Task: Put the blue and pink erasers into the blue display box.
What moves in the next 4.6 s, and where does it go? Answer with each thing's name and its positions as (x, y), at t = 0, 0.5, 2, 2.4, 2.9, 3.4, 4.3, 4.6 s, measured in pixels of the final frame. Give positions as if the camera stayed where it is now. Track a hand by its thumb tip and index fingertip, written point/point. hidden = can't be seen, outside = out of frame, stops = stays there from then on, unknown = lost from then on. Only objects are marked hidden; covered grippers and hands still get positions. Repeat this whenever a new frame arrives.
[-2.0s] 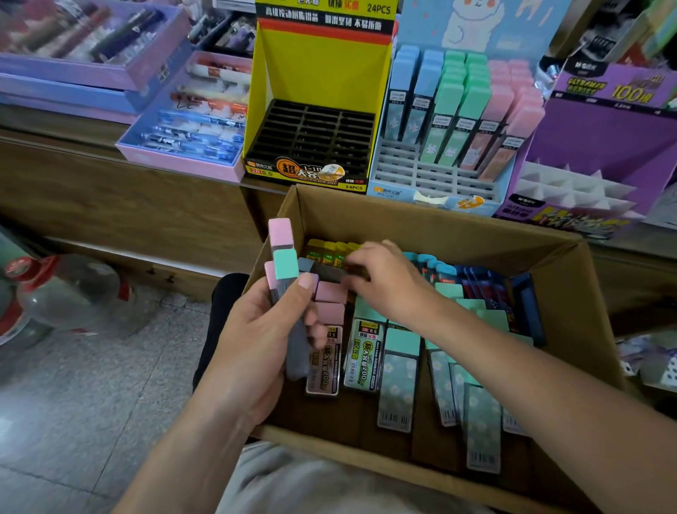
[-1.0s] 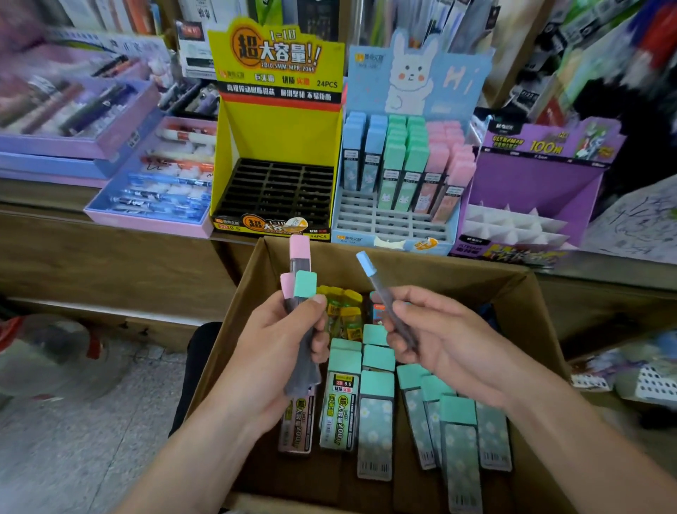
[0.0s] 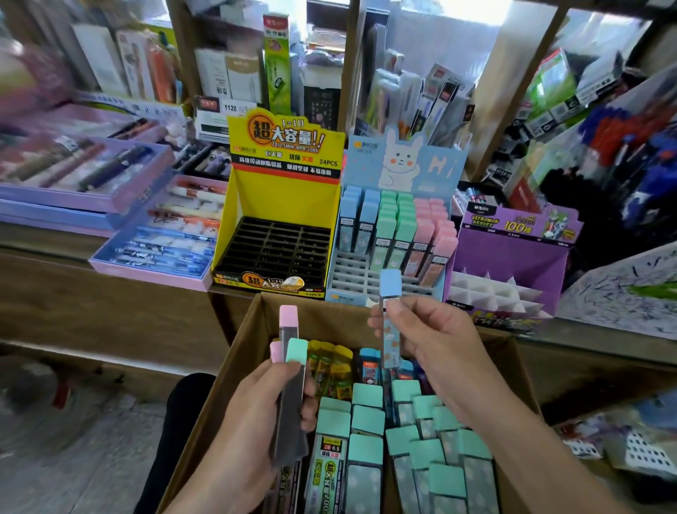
slim blue-capped case: (390, 318) (364, 239) (348, 231) stops
slim green-capped case: (291, 401) (295, 392) (294, 389) (297, 389) (315, 397) (336, 383) (400, 263) (406, 251)
slim pink-capped case: (288, 344) (284, 341) (283, 339) (281, 341) (304, 348) (308, 357) (302, 353) (301, 353)
slim pink-capped case: (277, 360) (274, 359) (272, 357) (270, 358) (291, 365) (295, 367) (289, 380) (287, 380)
left hand: (303, 362)/(315, 369) (301, 352)/(308, 352) (302, 352)/(307, 350) (304, 353)/(309, 349) (325, 365)/(330, 366) (330, 381)/(331, 376) (308, 362)/(320, 364) (309, 362)/(319, 360)
right hand: (395, 301)/(375, 311) (374, 220)/(376, 211) (357, 208)/(357, 210) (358, 202)/(354, 191) (345, 349)/(335, 346) (363, 345)/(352, 331) (428, 252)/(426, 235) (430, 238)/(430, 219)

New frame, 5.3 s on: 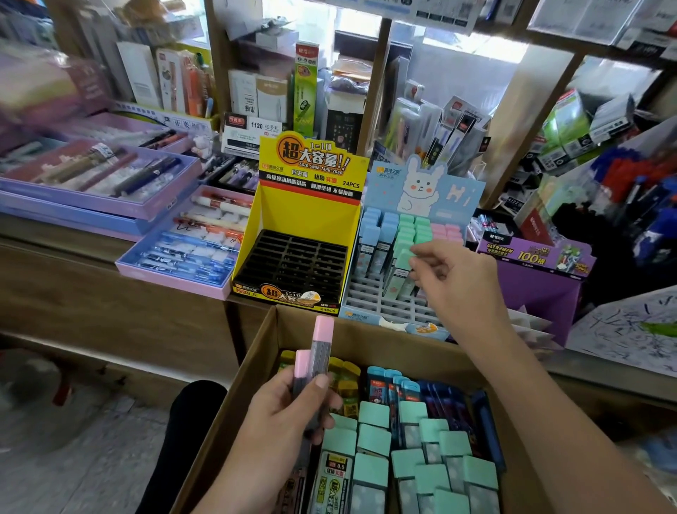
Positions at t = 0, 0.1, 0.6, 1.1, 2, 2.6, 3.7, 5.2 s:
slim pink-capped case: (318, 368) (319, 368) (319, 371) (333, 378) (396, 344) (446, 280) (452, 281) (452, 281)
slim pink-capped case: (300, 392) (301, 393) (303, 395) (313, 414) (315, 412) (325, 399) (337, 404) (448, 293)
left hand: (325, 380)/(335, 376) (326, 380)/(335, 376) (329, 380)/(337, 377) (337, 387)/(352, 381) (324, 379)/(352, 397) (336, 395)/(341, 383) (341, 396)/(349, 387) (452, 294)/(455, 285)
right hand: (416, 258)/(413, 246) (418, 258)/(413, 245) (436, 270)/(429, 242) (409, 312)/(405, 301) (426, 322)/(424, 307) (463, 272)/(463, 255) (441, 337)/(437, 321) (428, 437)/(429, 427)

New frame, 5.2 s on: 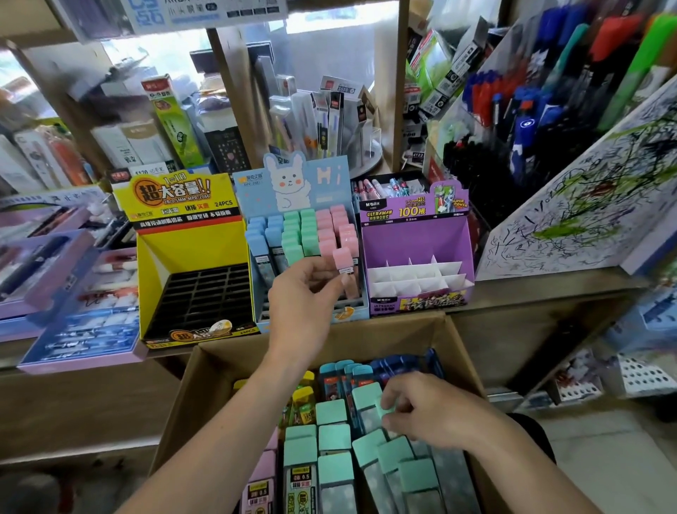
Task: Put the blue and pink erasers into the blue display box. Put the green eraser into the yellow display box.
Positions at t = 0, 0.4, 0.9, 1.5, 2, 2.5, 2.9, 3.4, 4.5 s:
wide green daisy-print case: hidden hidden outside outside outside outside (374, 499) (322, 503) (262, 445)
wide green daisy-print case: hidden hidden (397, 481) (397, 481) (394, 493) (392, 506) outside outside (256, 455)
wide green daisy-print case: (374, 469) (374, 469) (374, 469) (374, 469) outside outside (350, 479) (298, 480) (233, 427)
wide green daisy-print case: (337, 485) (337, 485) (337, 485) (337, 485) outside outside (314, 487) (280, 468) (219, 409)
wide green labelled case: hidden hidden hidden hidden (339, 480) (333, 471) outside (271, 481) (208, 428)
left hand: (347, 274)/(344, 265) (349, 274)/(344, 277) (349, 412)/(349, 390) (330, 486)/(339, 408) outside/(353, 467) (346, 508)/(343, 468) (312, 452)/(320, 451) (287, 410)/(322, 429) (255, 437)/(273, 408)
right hand: (376, 416)/(377, 405) (374, 417)/(381, 408) (386, 425)/(377, 405) (414, 510)/(364, 415) outside/(377, 471) outside/(369, 462) (366, 481)/(352, 439) (317, 469)/(307, 445) (257, 410)/(271, 388)

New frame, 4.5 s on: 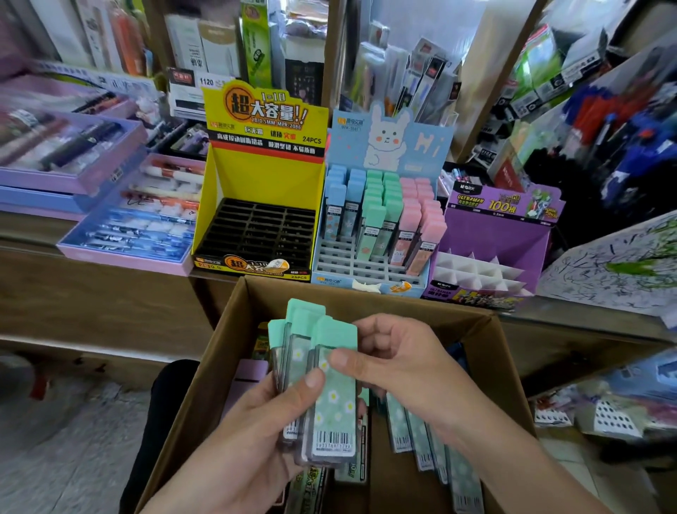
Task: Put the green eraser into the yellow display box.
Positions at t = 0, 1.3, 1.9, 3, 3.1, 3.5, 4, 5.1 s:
wide green daisy-print case: (332, 390) (268, 219) (218, 159) (214, 173) (214, 173) (172, 146) stops
wide green daisy-print case: (314, 397) (180, 342) (168, 338) (173, 338) (170, 339) (171, 340) (188, 341) (209, 167)
wide green daisy-print case: (301, 366) (169, 316) (162, 315) (172, 314) (170, 313) (170, 314) (180, 312) (177, 332)
wide green daisy-print case: (292, 344) (148, 305) (140, 308) (149, 305) (146, 305) (145, 306) (155, 307) (134, 310)
wide green labelled case: (278, 360) (128, 326) (122, 328) (129, 323) (127, 323) (127, 324) (133, 324) (108, 327)
left hand: (331, 381)/(338, 358) (181, 321)/(209, 305) (161, 313)/(205, 305) (172, 324)/(226, 312) (174, 325)/(226, 311) (177, 326)/(218, 313) (188, 327)/(208, 309) (148, 314)/(207, 308)
right hand: (331, 356)/(336, 338) (301, 192)/(294, 187) (244, 145)/(240, 137) (250, 155)/(234, 148) (251, 159)/(235, 144) (219, 221)/(216, 231) (215, 301)/(227, 283) (244, 158)/(241, 152)

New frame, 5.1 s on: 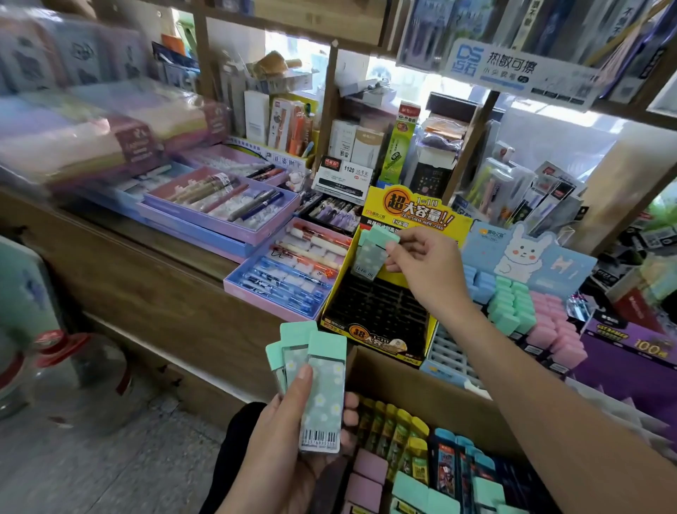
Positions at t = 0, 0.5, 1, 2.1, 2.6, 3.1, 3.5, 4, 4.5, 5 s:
wide green daisy-print case: (324, 391) (325, 393) (326, 392) (352, 367) (376, 268) (364, 266) (361, 268) (363, 266) (366, 254) (366, 254)
wide green daisy-print case: (296, 360) (297, 360) (298, 361) (317, 380) (320, 386) (323, 385) (323, 386) (330, 388) (338, 391) (373, 295)
wide green labelled case: (278, 371) (280, 371) (281, 370) (295, 381) (295, 388) (296, 385) (297, 386) (301, 392) (310, 396) (314, 401)
left hand: (316, 371)/(350, 375) (319, 372)/(351, 376) (315, 369)/(351, 374) (328, 378)/(343, 367) (330, 387)/(348, 378) (335, 386)/(349, 379) (335, 390)/(352, 383) (344, 394)/(353, 383) (350, 403)/(358, 386) (316, 380)/(343, 378)
right hand: (392, 245)/(392, 241) (382, 246)/(381, 240) (384, 249)/(380, 242) (367, 340)/(369, 331) (396, 257)/(402, 254) (381, 255)/(383, 246) (378, 255)/(379, 255) (382, 263)/(379, 269) (345, 352)/(342, 347) (392, 274)/(392, 272)

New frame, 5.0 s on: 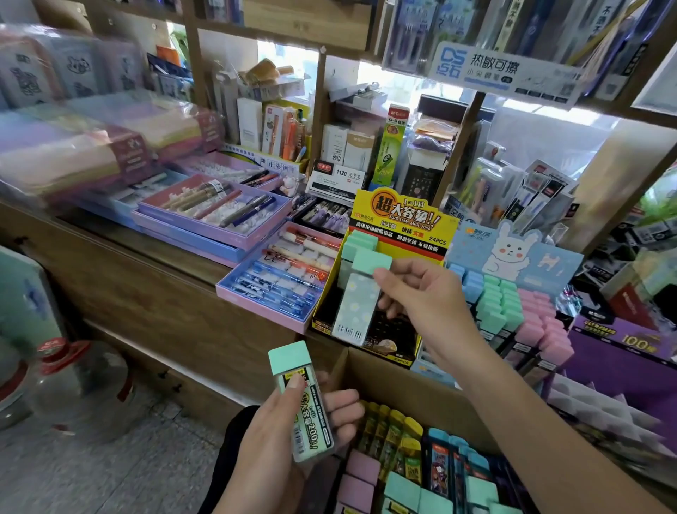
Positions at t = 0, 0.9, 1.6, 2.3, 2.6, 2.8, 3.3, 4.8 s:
wide green daisy-print case: (360, 297) (348, 275) (354, 276) stops
wide green labelled case: (301, 402) (311, 406) (309, 406) (359, 366) (383, 317) (390, 291) (398, 275) (392, 269)
left hand: (302, 381)/(331, 379) (314, 387)/(331, 390) (314, 394)/(331, 395) (366, 364)/(376, 357) (389, 316)/(403, 296) (394, 288)/(396, 274) (404, 268)/(405, 255) (390, 250)/(397, 236)
right hand: (378, 276)/(378, 274) (361, 267)/(362, 263) (389, 283)/(382, 290) (465, 483)/(460, 469) (466, 483)/(462, 465) (466, 483)/(462, 463) (474, 483)/(467, 464) (474, 483)/(468, 467)

